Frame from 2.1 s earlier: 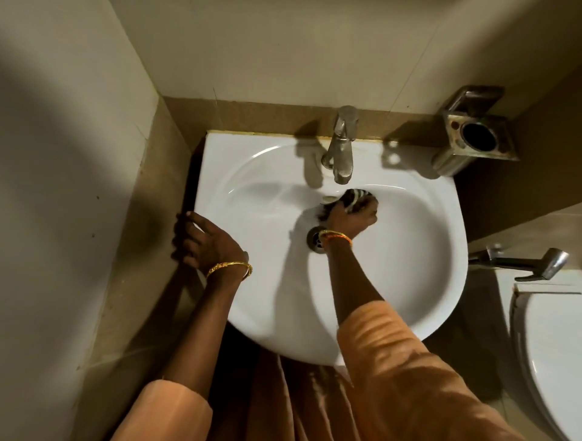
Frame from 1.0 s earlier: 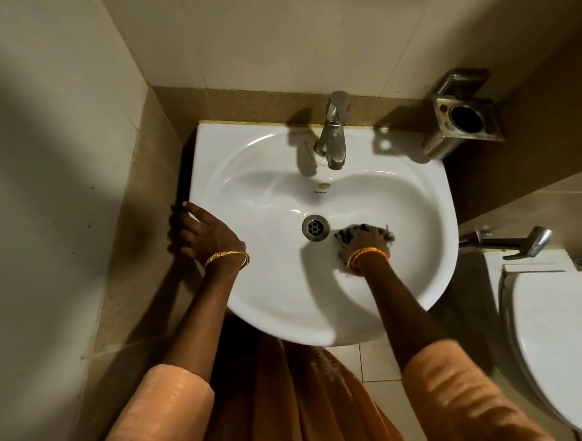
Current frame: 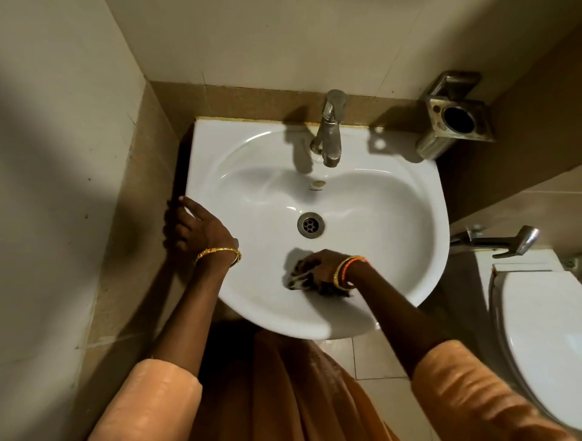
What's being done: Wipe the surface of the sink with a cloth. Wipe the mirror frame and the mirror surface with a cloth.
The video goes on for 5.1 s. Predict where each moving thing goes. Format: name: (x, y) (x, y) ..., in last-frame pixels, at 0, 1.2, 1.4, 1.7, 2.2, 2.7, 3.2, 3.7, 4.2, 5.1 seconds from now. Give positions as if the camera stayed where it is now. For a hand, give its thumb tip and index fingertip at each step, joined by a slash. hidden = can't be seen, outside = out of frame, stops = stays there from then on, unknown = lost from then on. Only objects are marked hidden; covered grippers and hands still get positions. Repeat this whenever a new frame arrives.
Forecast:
black and beige checkered cloth: (314, 280) (358, 220) (319, 212) (255, 210) (209, 233) (338, 311) (306, 286) (353, 132) hidden hidden
left hand: (229, 241)/(179, 199) (203, 231)/(183, 199) (205, 231)/(182, 200) (201, 236)/(185, 206) (166, 214)/(182, 208) (225, 257)/(190, 234) (260, 264)/(236, 241) (268, 123)/(260, 153) unknown
right hand: (310, 277)/(296, 271) (339, 235)/(357, 218) (312, 217)/(324, 209) (252, 210)/(252, 187) (212, 254)/(196, 237) (354, 302)/(344, 316) (310, 274)/(300, 276) (367, 91)/(357, 107) unknown

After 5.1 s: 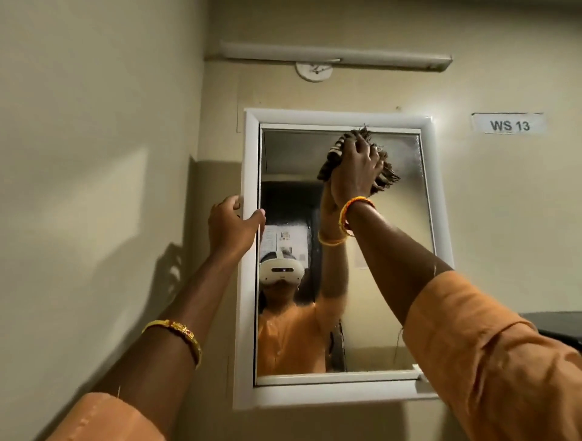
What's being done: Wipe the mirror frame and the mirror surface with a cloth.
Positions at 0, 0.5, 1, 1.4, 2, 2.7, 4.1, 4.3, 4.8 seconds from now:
black and beige checkered cloth: (358, 162) (307, 146) (327, 148) (302, 142) (343, 149) (420, 157) (433, 205) (430, 182) (433, 204)
left hand: (263, 208)/(240, 195) (253, 197)/(239, 181) (253, 203)/(241, 186) (251, 204)/(240, 186) (256, 211)/(240, 186) (246, 205)/(239, 190) (252, 209)/(240, 205) (253, 215)/(239, 207) (254, 220)/(239, 212)
right hand: (348, 163)/(348, 141) (282, 152)/(292, 119) (303, 148)/(309, 122) (287, 143)/(283, 116) (330, 154)/(329, 126) (395, 168)/(410, 133) (414, 218)/(428, 179) (410, 196)/(423, 158) (416, 220)/(424, 181)

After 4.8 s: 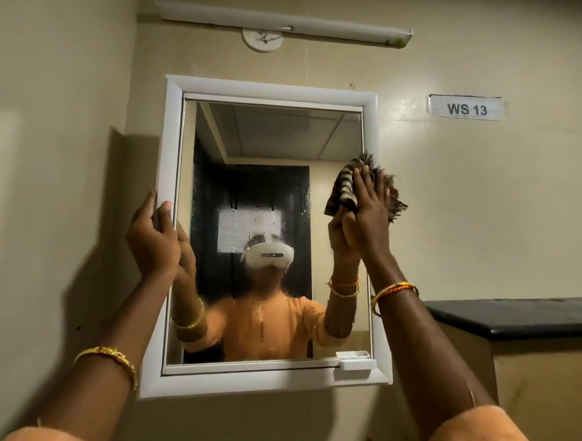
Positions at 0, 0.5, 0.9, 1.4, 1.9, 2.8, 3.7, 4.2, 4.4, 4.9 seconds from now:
black and beige checkered cloth: (366, 190) (359, 205) (352, 198) (338, 159) (271, 142) (200, 172) (182, 246) (221, 207) (278, 212) (251, 215)
left hand: (168, 203)/(155, 194) (169, 206)/(154, 195) (170, 208)/(156, 197) (167, 212)/(154, 197) (166, 214)/(153, 197) (159, 224)/(153, 197) (154, 264)/(152, 229) (161, 260)/(146, 234) (162, 254)/(147, 234) (162, 255)/(147, 235)
right hand: (347, 207)/(359, 165) (338, 220)/(354, 180) (332, 209)/(353, 171) (318, 170)/(335, 132) (251, 153)/(255, 116) (182, 191)/(177, 153) (159, 269)/(163, 221) (199, 229)/(210, 190) (259, 230)/(273, 192) (232, 233)/(240, 196)

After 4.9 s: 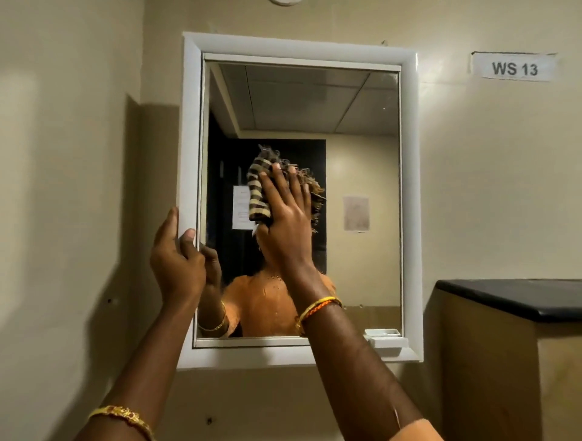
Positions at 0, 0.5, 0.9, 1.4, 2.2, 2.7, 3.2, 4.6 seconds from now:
black and beige checkered cloth: (280, 188) (389, 181) (387, 239) (385, 265) (389, 266) (339, 250) (311, 247) (206, 350)
left hand: (188, 229)/(172, 209) (189, 234)/(175, 219) (190, 246)/(173, 232) (191, 252)/(175, 241) (190, 257)/(174, 246) (183, 270)/(171, 251) (182, 279)/(173, 257) (166, 314)/(173, 275)
right hand: (261, 207)/(267, 168) (373, 193)/(376, 161) (369, 254)/(367, 221) (370, 286)/(367, 246) (375, 288)/(376, 246) (305, 269)/(339, 222) (279, 265)/(311, 220) (186, 390)/(185, 326)

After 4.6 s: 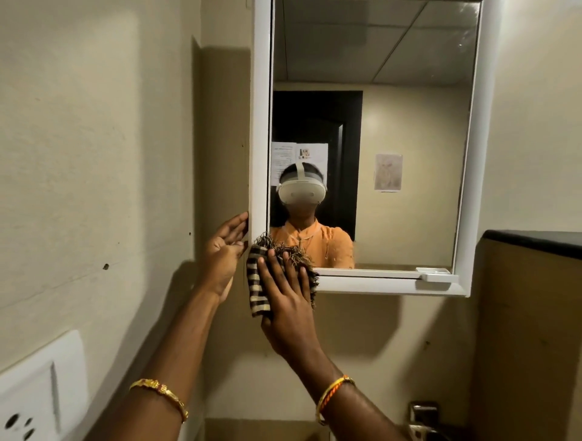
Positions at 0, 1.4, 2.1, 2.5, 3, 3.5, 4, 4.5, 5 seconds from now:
black and beige checkered cloth: (278, 275) (356, 233) (455, 240) (406, 268) (425, 246) (305, 274) (294, 204) (316, 123) (297, 267)
left hand: (242, 244)/(246, 212) (253, 254)/(245, 245) (257, 257)/(247, 235) (259, 258)/(249, 236) (254, 257)/(247, 235) (255, 255)/(242, 240) (252, 245)/(244, 230) (252, 240)/(243, 224) (251, 261)/(244, 243)
right hand: (263, 305)/(261, 254) (333, 256)/(342, 217) (440, 251)/(480, 228) (388, 273)/(396, 269) (422, 264)/(430, 246) (294, 300)/(285, 265) (282, 224)/(273, 196) (296, 138)/(293, 111) (287, 293)/(273, 263)

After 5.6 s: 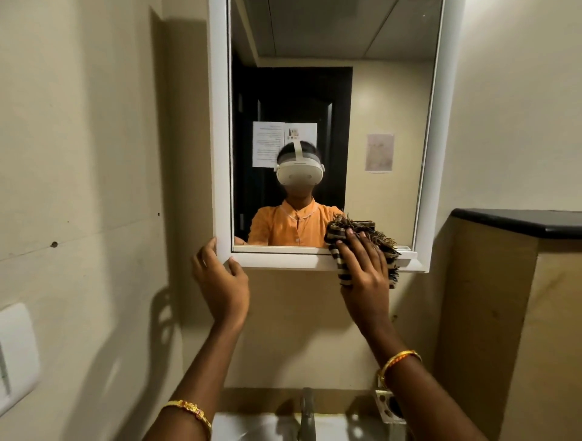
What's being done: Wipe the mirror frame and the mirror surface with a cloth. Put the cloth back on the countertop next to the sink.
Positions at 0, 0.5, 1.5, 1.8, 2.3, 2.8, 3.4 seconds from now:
black and beige checkered cloth: (363, 253) (258, 269) (400, 299) (465, 285) (551, 213) (540, 214) (536, 213)
left hand: (231, 260)/(215, 241) (216, 262)/(209, 247) (384, 286)/(381, 281) (453, 264)/(436, 255) (527, 208)/(492, 203) (521, 204)/(511, 201) (528, 197)/(520, 200)
right hand: (348, 271)/(343, 239) (244, 292)/(234, 261) (409, 281)/(407, 273) (469, 257)/(473, 266) (575, 193)/outside (553, 204)/(554, 204) (563, 196)/(558, 203)

